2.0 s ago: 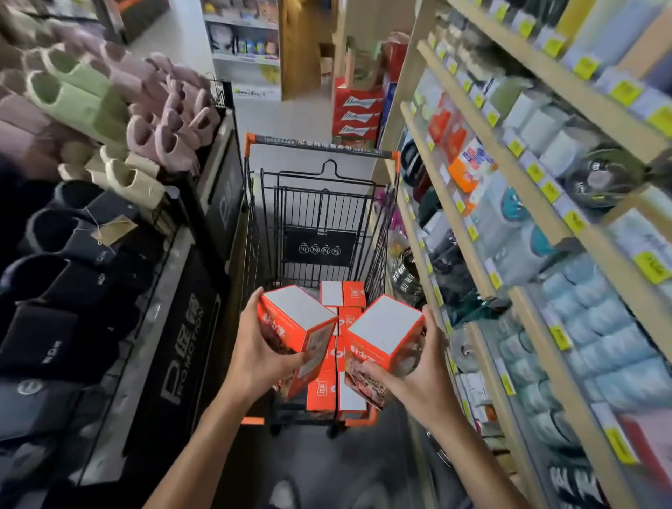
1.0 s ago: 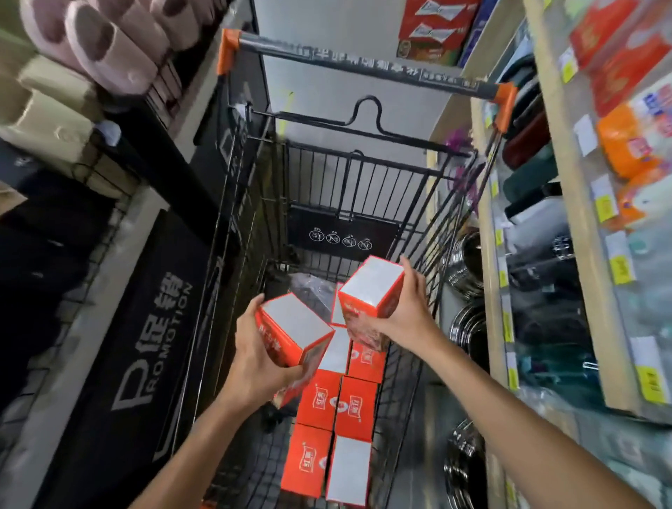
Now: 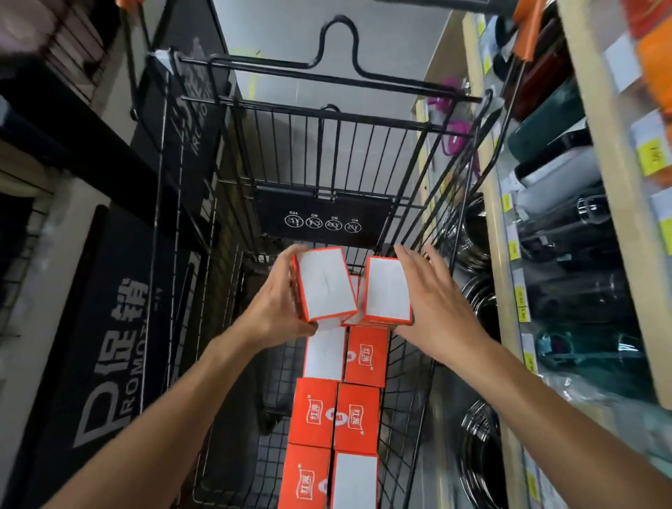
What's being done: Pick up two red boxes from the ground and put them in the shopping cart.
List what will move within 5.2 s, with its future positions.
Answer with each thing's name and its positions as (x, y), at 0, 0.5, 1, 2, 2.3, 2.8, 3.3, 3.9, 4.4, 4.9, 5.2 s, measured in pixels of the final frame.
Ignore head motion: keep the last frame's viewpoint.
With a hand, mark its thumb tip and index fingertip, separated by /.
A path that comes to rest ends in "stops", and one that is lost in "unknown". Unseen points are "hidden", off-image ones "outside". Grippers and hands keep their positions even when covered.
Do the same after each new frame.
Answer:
red box with white end: (323, 287) (347, 295) (327, 428) hidden hidden hidden hidden hidden hidden hidden hidden
red box with white end: (386, 291) (400, 294) (422, 439) hidden hidden hidden hidden hidden hidden hidden hidden
left hand: (319, 333)/(305, 252) (341, 329)/(335, 240) (351, 456)/(400, 277) unknown
right hand: (392, 321)/(404, 241) (394, 326)/(411, 254) (470, 454)/(513, 312) unknown

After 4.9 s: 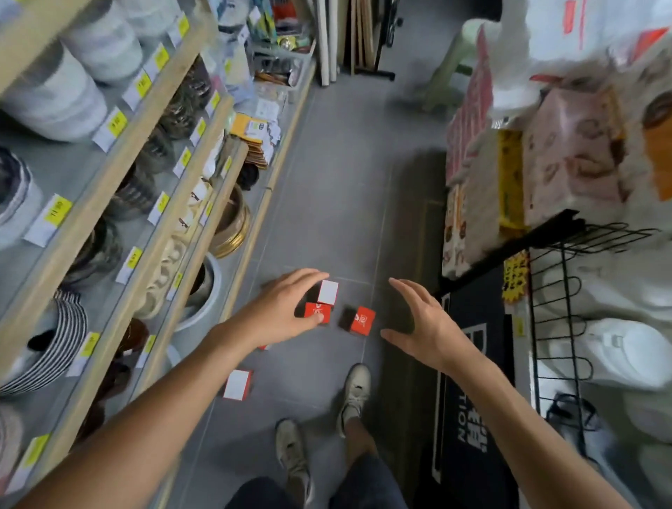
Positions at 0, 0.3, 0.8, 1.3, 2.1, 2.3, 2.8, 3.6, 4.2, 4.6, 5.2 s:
red box with logo top: (362, 321) (362, 321) (362, 321) (365, 324) (362, 335) (360, 335) (359, 331) (356, 272) (274, 170) (81, 203) hidden
red box with logo top: (317, 313) (317, 313) (317, 313) (317, 313) (317, 313) (317, 313) (317, 324) (282, 268) (78, 215) outside hidden
left hand: (321, 312)/(328, 272) (335, 290)/(336, 264) (330, 311)/(328, 297) (324, 332)/(322, 319) (322, 329)/(314, 305) (322, 332)/(315, 298) (316, 336)/(312, 318) (288, 293)/(260, 257) (133, 264)/outside unknown
right hand: (381, 333)/(393, 278) (388, 300)/(395, 263) (361, 317)/(375, 295) (350, 318)/(379, 312) (351, 337)/(368, 320) (353, 339)/(367, 320) (356, 339)/(365, 315) (346, 299)/(369, 249) (259, 235)/(285, 126) (108, 307)/(30, 127) unknown

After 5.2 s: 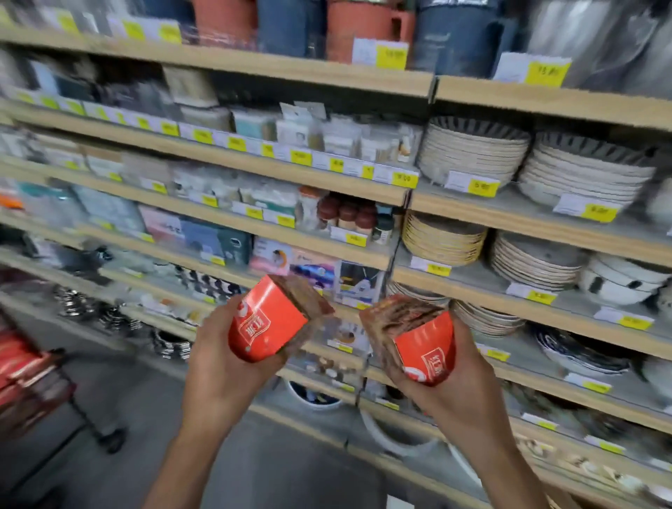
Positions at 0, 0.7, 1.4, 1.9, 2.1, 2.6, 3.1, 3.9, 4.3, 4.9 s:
red box with logo top: (410, 339) (110, 319) (0, 276) outside outside outside outside outside outside outside
red box with logo top: (276, 317) outside outside outside outside outside outside outside stops
left hand: (292, 358)/(260, 304) outside outside outside outside outside outside outside outside outside
right hand: (389, 375)/(433, 316) (62, 353)/(103, 289) outside outside outside outside outside outside outside outside

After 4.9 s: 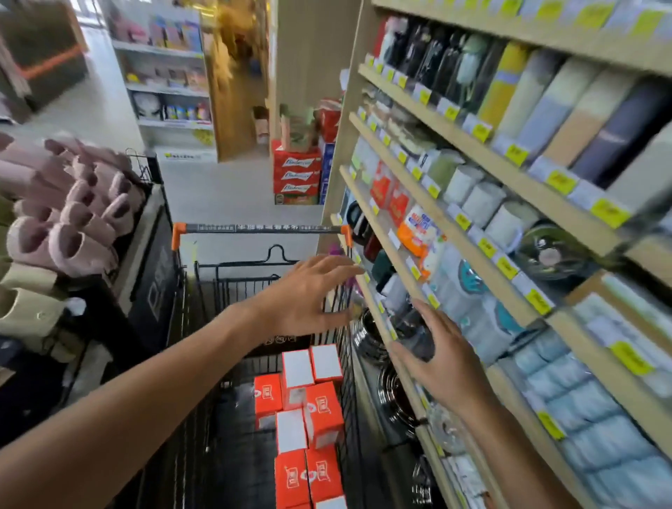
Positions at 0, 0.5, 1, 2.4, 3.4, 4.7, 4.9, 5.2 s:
left hand: (356, 311)/(363, 265) outside unknown
right hand: (393, 343)/(412, 299) outside unknown

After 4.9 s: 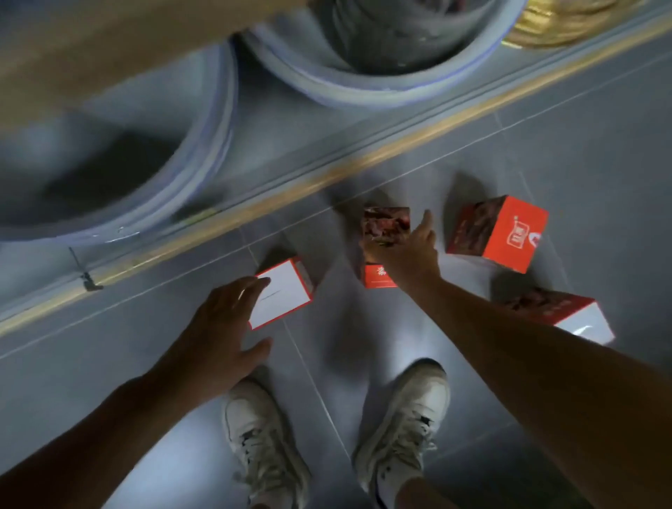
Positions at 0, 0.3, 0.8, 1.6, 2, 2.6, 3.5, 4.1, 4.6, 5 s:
red box with food picture: (385, 245) (387, 243) (419, 301) (661, 403) hidden hidden hidden hidden hidden hidden
red box with white end and barcode: (279, 292) (279, 292) (282, 291) (345, 356) hidden hidden hidden hidden hidden hidden
left hand: (275, 341)/(270, 282) (271, 350)/(263, 289) (293, 336)/(266, 262) outside/(326, 349) unknown
right hand: (359, 240)/(426, 211) (358, 243)/(410, 218) (405, 344)/(444, 276) outside unknown

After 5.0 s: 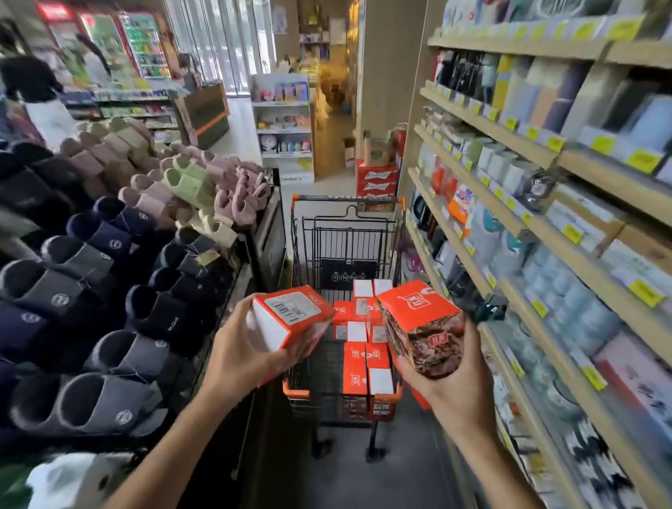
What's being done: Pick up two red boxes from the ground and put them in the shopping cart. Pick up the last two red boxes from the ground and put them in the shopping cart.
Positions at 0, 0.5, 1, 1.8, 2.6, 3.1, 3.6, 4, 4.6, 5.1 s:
red box with food picture: (422, 329) (406, 290) (388, 284) (392, 298) (350, 299) (359, 317) (363, 310) (364, 311) (364, 311) hidden
red box with white end and barcode: (291, 320) (321, 292) (323, 303) (338, 324) (337, 331) (337, 331) (337, 331) (337, 331) (337, 331) hidden
left hand: (303, 359)/(274, 301) (325, 306)/(309, 282) (333, 307)/(316, 301) (339, 322)/(331, 321) (348, 295)/(342, 274) (357, 323)/(352, 293) (370, 316)/(358, 285) (375, 283)/(385, 257) (475, 267)/(505, 237) (625, 360)/outside
right hand: (398, 364)/(452, 313) (384, 298)/(420, 272) (367, 283)/(392, 264) (371, 292)/(394, 280) (336, 299)/(361, 276) (369, 323)/(387, 298) (381, 316)/(399, 296) (397, 273)/(411, 263) (503, 299)/(536, 279) outside

